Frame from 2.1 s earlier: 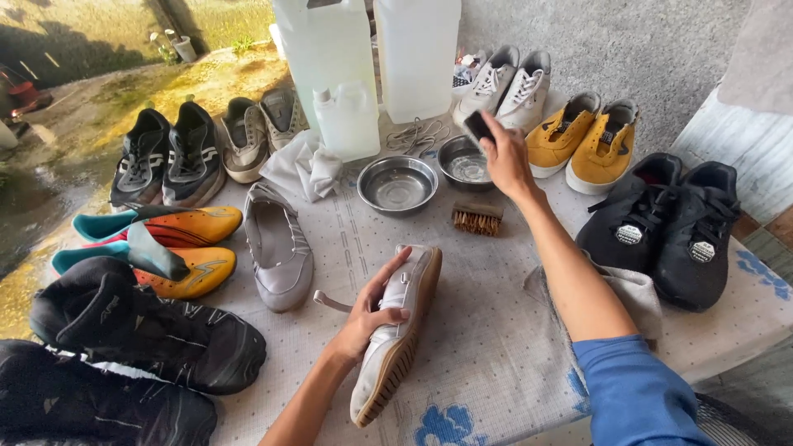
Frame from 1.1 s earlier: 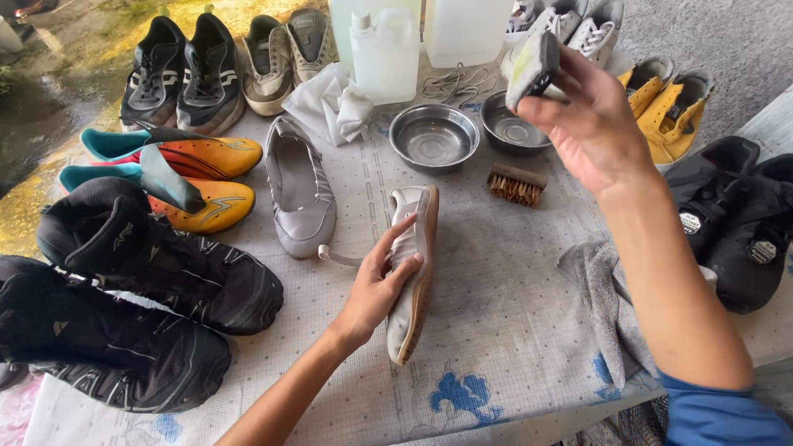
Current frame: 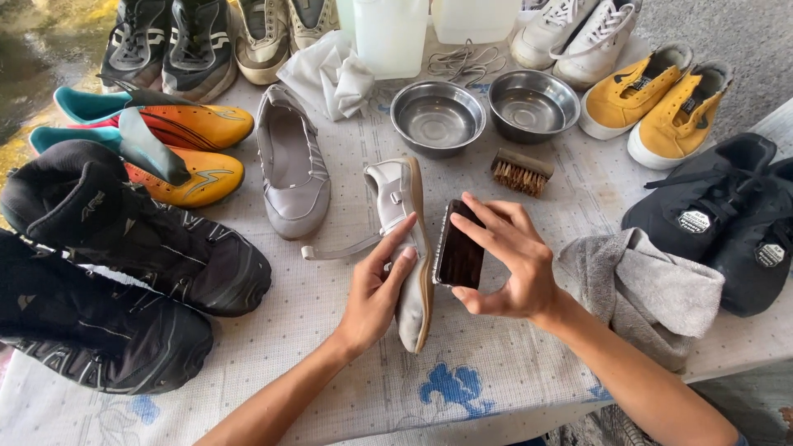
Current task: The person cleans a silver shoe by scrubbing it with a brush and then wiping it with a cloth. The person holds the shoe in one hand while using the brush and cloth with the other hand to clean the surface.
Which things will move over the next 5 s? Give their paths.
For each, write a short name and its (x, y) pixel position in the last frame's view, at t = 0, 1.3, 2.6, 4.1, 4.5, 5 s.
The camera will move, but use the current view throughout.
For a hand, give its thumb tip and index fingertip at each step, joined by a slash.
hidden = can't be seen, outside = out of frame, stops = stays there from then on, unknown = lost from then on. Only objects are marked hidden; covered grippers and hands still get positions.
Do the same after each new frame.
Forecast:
dark wooden brush with white bristles: (460, 245) (466, 246) (452, 264) (467, 244) (467, 254) (471, 262)
left hand: (407, 248)/(411, 211) (415, 263)/(415, 219) (410, 257)/(408, 214) (442, 319)/(425, 216) (454, 331)/(435, 225) (444, 334)/(432, 226)
right hand: (453, 296)/(453, 223) (446, 296)/(462, 222) (443, 322)/(440, 242) (451, 294)/(453, 223) (455, 307)/(450, 233) (454, 315)/(453, 241)

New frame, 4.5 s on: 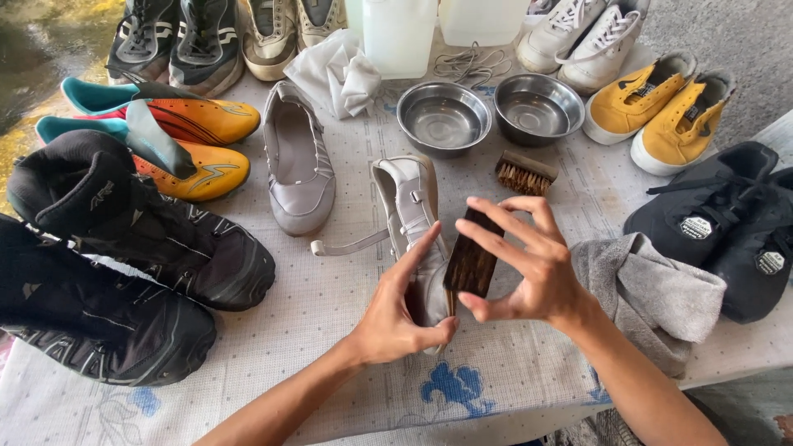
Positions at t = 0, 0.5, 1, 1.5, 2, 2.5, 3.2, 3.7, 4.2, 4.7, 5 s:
silver flat shoe with strap: (418, 243) (422, 233) (409, 229) (409, 226) (411, 223) (411, 226) (411, 228) (423, 227) (427, 228) (432, 229) (435, 229)
dark wooden brush with white bristles: (473, 253) (477, 261) (474, 250) (471, 248) (461, 269) (470, 254) (471, 253) (474, 247) (475, 233) (486, 209) (485, 210)
left hand: (458, 329)/(442, 223) (448, 332)/(439, 225) (439, 324)/(427, 215) (441, 322)/(428, 216) (441, 329)/(431, 225) (442, 326)/(432, 219) (441, 328)/(432, 219) (440, 333)/(431, 215) (435, 336)/(434, 221) stops
right hand: (459, 305)/(457, 232) (459, 314)/(459, 240) (453, 303)/(464, 229) (452, 300)/(462, 227) (444, 319)/(444, 250) (452, 304)/(460, 231) (455, 301)/(459, 229) (458, 298)/(462, 226) (458, 277)/(466, 212) (461, 247)/(478, 187) (464, 251)/(480, 190)

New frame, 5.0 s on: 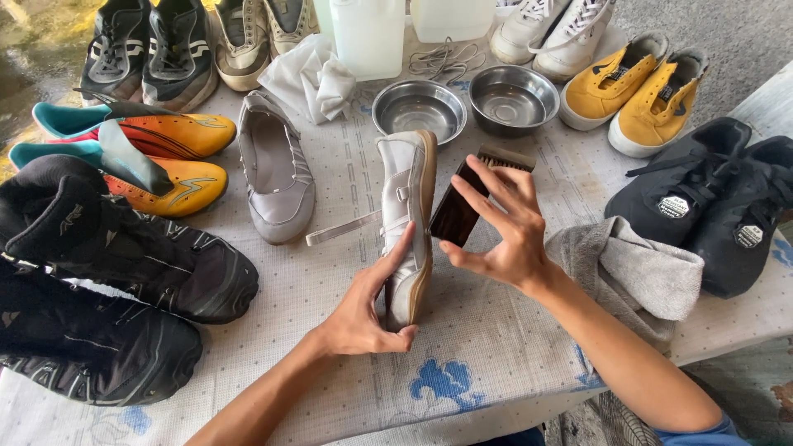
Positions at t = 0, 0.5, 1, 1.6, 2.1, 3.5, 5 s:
silver flat shoe with strap: (409, 227) (411, 225) (411, 227) (410, 228) (404, 227) (404, 222) (384, 239)
dark wooden brush with white bristles: (460, 204) (462, 201) (456, 222) (460, 214) (452, 232) (443, 266) (436, 269)
left hand: (412, 334)/(410, 218) (414, 335)/(412, 221) (412, 336)/(412, 222) (414, 336)/(412, 219) (416, 332)/(408, 217) (433, 332)/(416, 207) (400, 249)/(390, 204)
right hand: (442, 246)/(453, 185) (442, 242)/(454, 180) (440, 273)/(440, 206) (442, 254)/(448, 197) (440, 280)/(437, 215) (433, 316)/(421, 253) (438, 328)/(420, 262)

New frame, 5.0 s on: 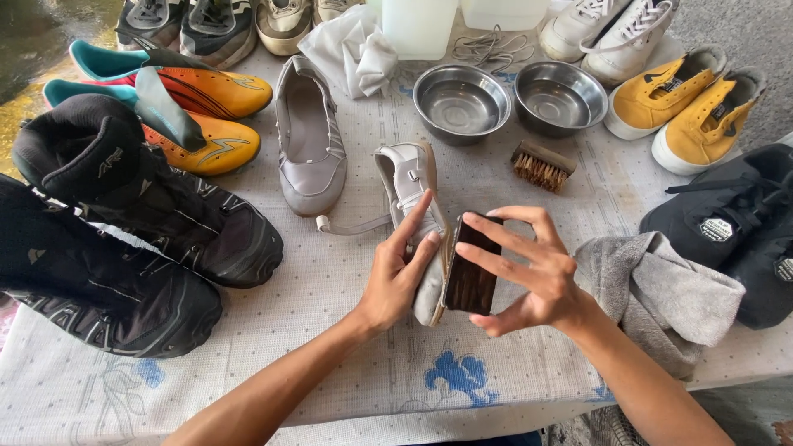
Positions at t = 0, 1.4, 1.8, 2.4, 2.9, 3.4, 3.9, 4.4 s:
dark wooden brush with white bristles: (472, 264) (474, 267) (474, 253) (478, 231) (475, 242) (468, 279) (476, 283) (479, 297)
right hand: (468, 323)/(457, 254) (461, 328)/(462, 259) (464, 310)/(462, 243) (466, 276)/(473, 214) (462, 291)/(462, 226) (456, 337)/(454, 269) (460, 338)/(463, 273) (450, 356)/(472, 297)

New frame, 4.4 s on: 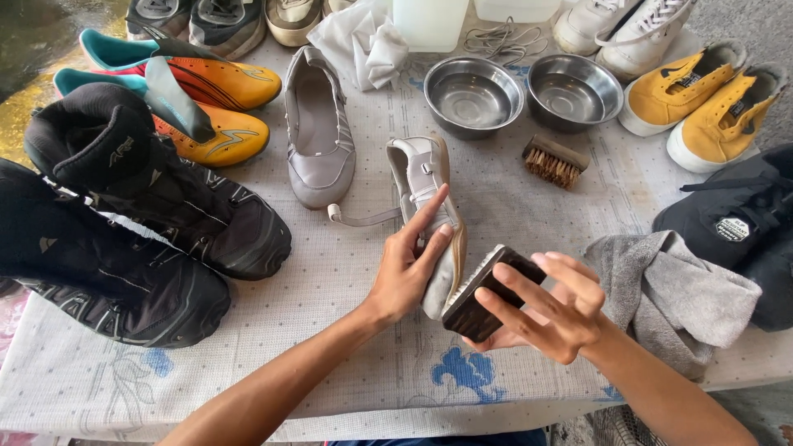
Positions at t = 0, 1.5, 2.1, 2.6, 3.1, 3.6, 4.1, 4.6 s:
dark wooden brush with white bristles: (492, 294) (491, 309) (468, 322) (480, 313) (514, 241) (491, 235) (480, 265) (486, 242)
left hand: (447, 230)/(446, 187) (455, 203)/(454, 168) (453, 200)/(451, 166) (450, 197)/(448, 163) (444, 202)/(447, 165) (442, 226)/(442, 181) stops
right hand: (460, 352)/(485, 293) (473, 331)/(482, 330) (456, 335)/(450, 339) (469, 309)/(462, 337) (486, 300)/(517, 241) (487, 292)/(485, 227) (486, 322)/(475, 265) (484, 301)/(479, 242)

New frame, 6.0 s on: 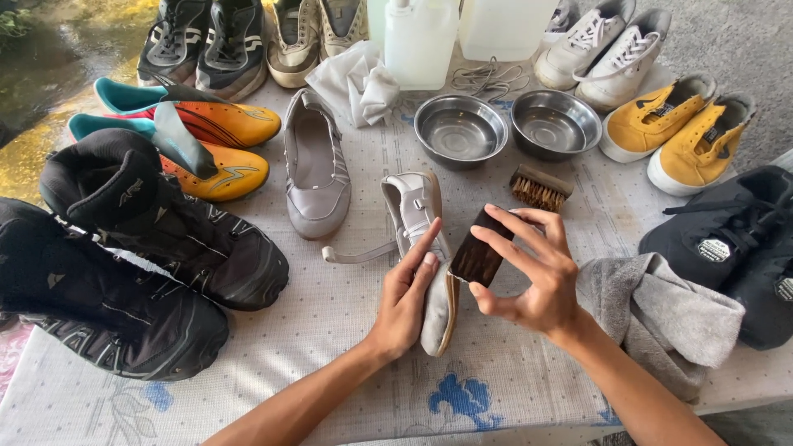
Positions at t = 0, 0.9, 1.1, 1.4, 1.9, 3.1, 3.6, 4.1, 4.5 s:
dark wooden brush with white bristles: (482, 247) (484, 267) (485, 262) (485, 268) (487, 273) (491, 254) (486, 252) (483, 244) (474, 276)
right hand: (471, 288)/(473, 232) (473, 317)/(469, 260) (473, 314)/(470, 256) (476, 316)/(472, 261) (474, 323)/(469, 268) (472, 299)/(478, 247) (474, 302)/(476, 247) (473, 294)/(476, 235) (472, 334)/(463, 272)

